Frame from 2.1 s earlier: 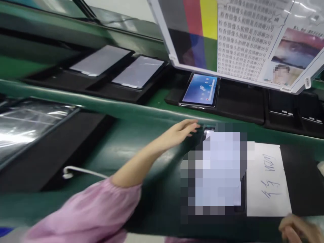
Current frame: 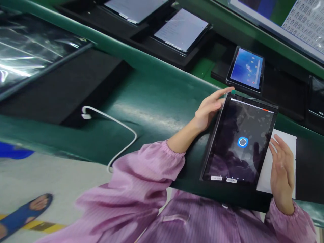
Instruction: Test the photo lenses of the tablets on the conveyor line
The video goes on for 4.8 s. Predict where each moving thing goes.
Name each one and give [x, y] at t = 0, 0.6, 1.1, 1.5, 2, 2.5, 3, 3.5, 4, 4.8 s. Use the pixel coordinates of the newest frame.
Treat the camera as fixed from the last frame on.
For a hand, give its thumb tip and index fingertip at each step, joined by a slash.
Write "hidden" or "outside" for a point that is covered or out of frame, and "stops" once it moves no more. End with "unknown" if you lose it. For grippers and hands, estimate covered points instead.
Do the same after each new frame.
black tablet with protective film: [242, 140] [241, 141] [242, 140] [242, 140] [245, 138] [258, 138] [259, 141] [258, 141] [259, 142] [261, 146]
left hand: [222, 103]/[234, 90] [217, 103]/[230, 87] [217, 103]/[231, 88] [218, 103]/[231, 88] [222, 108]/[235, 96] [231, 162]/[247, 134] [232, 161]/[244, 136] [231, 165]/[245, 133] [231, 164]/[244, 130] [237, 161]/[245, 128]
right hand: [278, 160]/[280, 141] [274, 140]/[259, 133] [272, 140]/[260, 132] [272, 141]/[261, 132] [272, 141]/[263, 134] [286, 144]/[275, 138] [288, 146]/[277, 138] [288, 148]/[278, 139] [268, 150]/[275, 141] [269, 152]/[282, 142]

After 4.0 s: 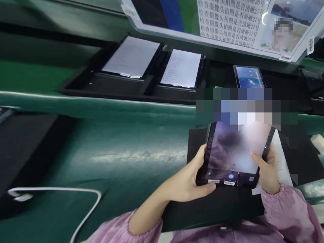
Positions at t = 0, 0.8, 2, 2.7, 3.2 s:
black tablet with protective film: [238, 147] [239, 149] [244, 139] [240, 141] [239, 141]
left hand: [215, 183]/[218, 141] [221, 176]/[216, 140] [209, 183]/[215, 138] [230, 182]/[201, 134] [233, 182]/[201, 136]
right hand: [249, 151]/[255, 138] [250, 153]/[259, 139] [270, 156]/[269, 127] [271, 155]/[277, 127] [272, 159]/[278, 127]

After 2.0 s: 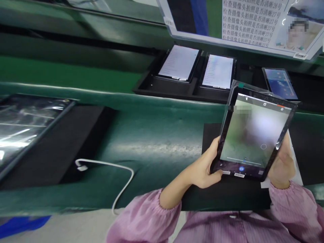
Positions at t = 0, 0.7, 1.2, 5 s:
black tablet with protective film: [254, 134] [247, 136] [244, 135] [90, 58]
left hand: [221, 170]/[227, 131] [240, 173]/[214, 127] [242, 173]/[215, 129] unknown
right hand: [280, 149]/[280, 123] [281, 149]/[288, 123] [281, 152]/[289, 123] unknown

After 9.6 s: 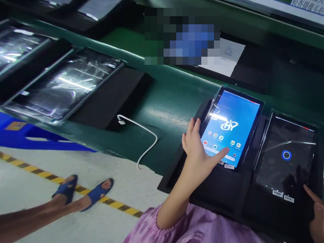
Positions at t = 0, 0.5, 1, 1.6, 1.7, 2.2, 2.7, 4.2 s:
black tablet with protective film: [287, 157] [287, 157] [287, 157] [287, 157] [287, 157] [289, 163] [289, 161] outside
left hand: [228, 146]/[199, 118] [220, 141]/[203, 121] [217, 138]/[204, 122] [199, 145]/[196, 122] [195, 148]/[196, 122] [186, 156]/[196, 122] [226, 155]/[226, 135] [267, 173]/[256, 137]
right hand: [317, 201]/[312, 189] [319, 200]/[311, 184] [318, 194]/[323, 201] [317, 168]/outside [310, 164]/outside outside/[318, 139] [320, 148]/[309, 143] outside

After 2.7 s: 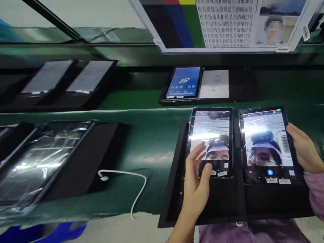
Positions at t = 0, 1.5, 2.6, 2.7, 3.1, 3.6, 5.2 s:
black tablet with protective film: [268, 145] [268, 97] [268, 94] [268, 94] [268, 96] [264, 112] [263, 160]
left hand: [209, 163]/[205, 147] [246, 162]/[225, 137] [247, 157]/[225, 136] [246, 157]/[225, 137] [247, 158]/[222, 136] [252, 160]/[231, 137] [191, 104]/[198, 110]
right hand: [285, 124]/[279, 124] [285, 115]/[316, 73] [283, 108]/[300, 86] [283, 107]/[300, 86] [288, 104]/[300, 79] [286, 104]/[286, 89] [289, 143]/[287, 131]

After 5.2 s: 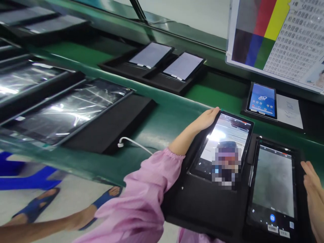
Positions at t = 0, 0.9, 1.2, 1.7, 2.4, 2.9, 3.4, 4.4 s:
black tablet with protective film: [223, 148] [202, 150] [203, 148] [205, 147] [212, 146] [212, 146] [212, 145] [200, 162]
left hand: [220, 107]/[222, 114] [205, 106]/[211, 98] [206, 107]/[212, 98] [205, 107]/[211, 97] [203, 105]/[208, 96] [203, 105]/[209, 97] [202, 106]/[208, 97] [168, 97]/[218, 105]
right hand: [304, 177]/[302, 164] [214, 189]/[201, 180] [196, 192]/[192, 178] [249, 149]/[261, 130] [234, 156]/[241, 136] [230, 159]/[239, 140] [230, 158]/[238, 142] [226, 165]/[241, 144]

